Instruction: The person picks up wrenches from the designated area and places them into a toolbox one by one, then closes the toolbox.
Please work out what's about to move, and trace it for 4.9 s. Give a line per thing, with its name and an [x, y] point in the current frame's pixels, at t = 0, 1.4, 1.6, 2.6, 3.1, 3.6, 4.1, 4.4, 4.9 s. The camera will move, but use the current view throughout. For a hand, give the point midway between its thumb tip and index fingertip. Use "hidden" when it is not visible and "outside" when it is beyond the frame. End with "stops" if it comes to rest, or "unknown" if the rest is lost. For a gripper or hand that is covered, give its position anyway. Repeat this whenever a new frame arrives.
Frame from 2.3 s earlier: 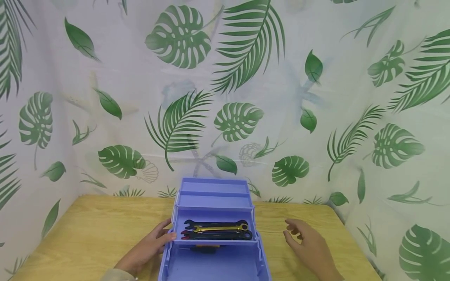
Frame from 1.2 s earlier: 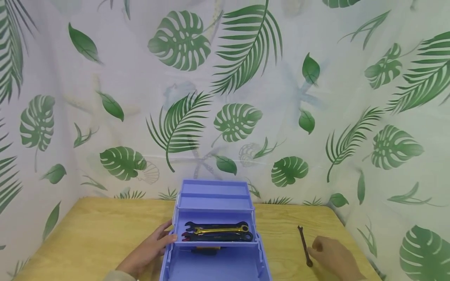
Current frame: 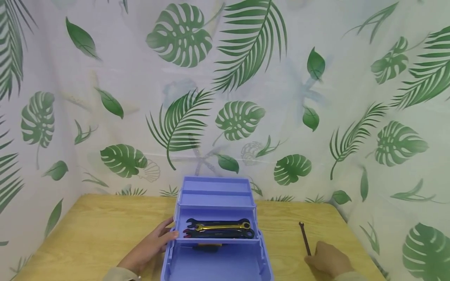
purple wrench: hidden [299, 233] [296, 234] [295, 229] [292, 216] [265, 216] [231, 228] [221, 233] [220, 230]

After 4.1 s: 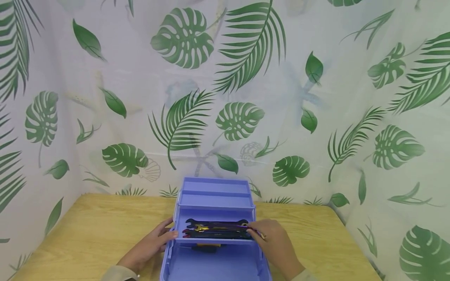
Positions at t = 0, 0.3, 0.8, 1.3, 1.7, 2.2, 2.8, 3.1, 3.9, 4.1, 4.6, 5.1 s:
purple wrench: [229, 226] [219, 231] [219, 228] [219, 228] [219, 228] [219, 228] [219, 228] [219, 228] hidden hidden hidden hidden
left hand: [187, 217] [187, 218] [187, 217] [183, 210] [187, 207] [188, 206] [189, 202] [188, 197] [180, 204] [184, 208] [191, 223] [194, 219]
right hand: [252, 221] [245, 222] [255, 213] [265, 213] [259, 212] [258, 211] [256, 207] [259, 204] [270, 211] [270, 219] [265, 230] [266, 223]

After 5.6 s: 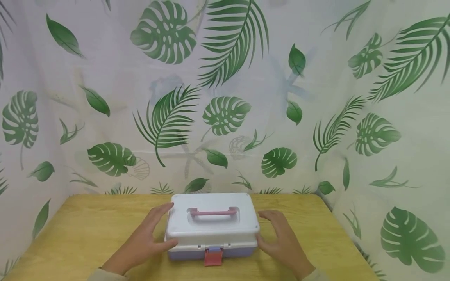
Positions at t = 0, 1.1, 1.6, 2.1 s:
left hand: [189, 215] [200, 230] stops
right hand: [259, 218] [226, 263] [223, 239] [222, 240]

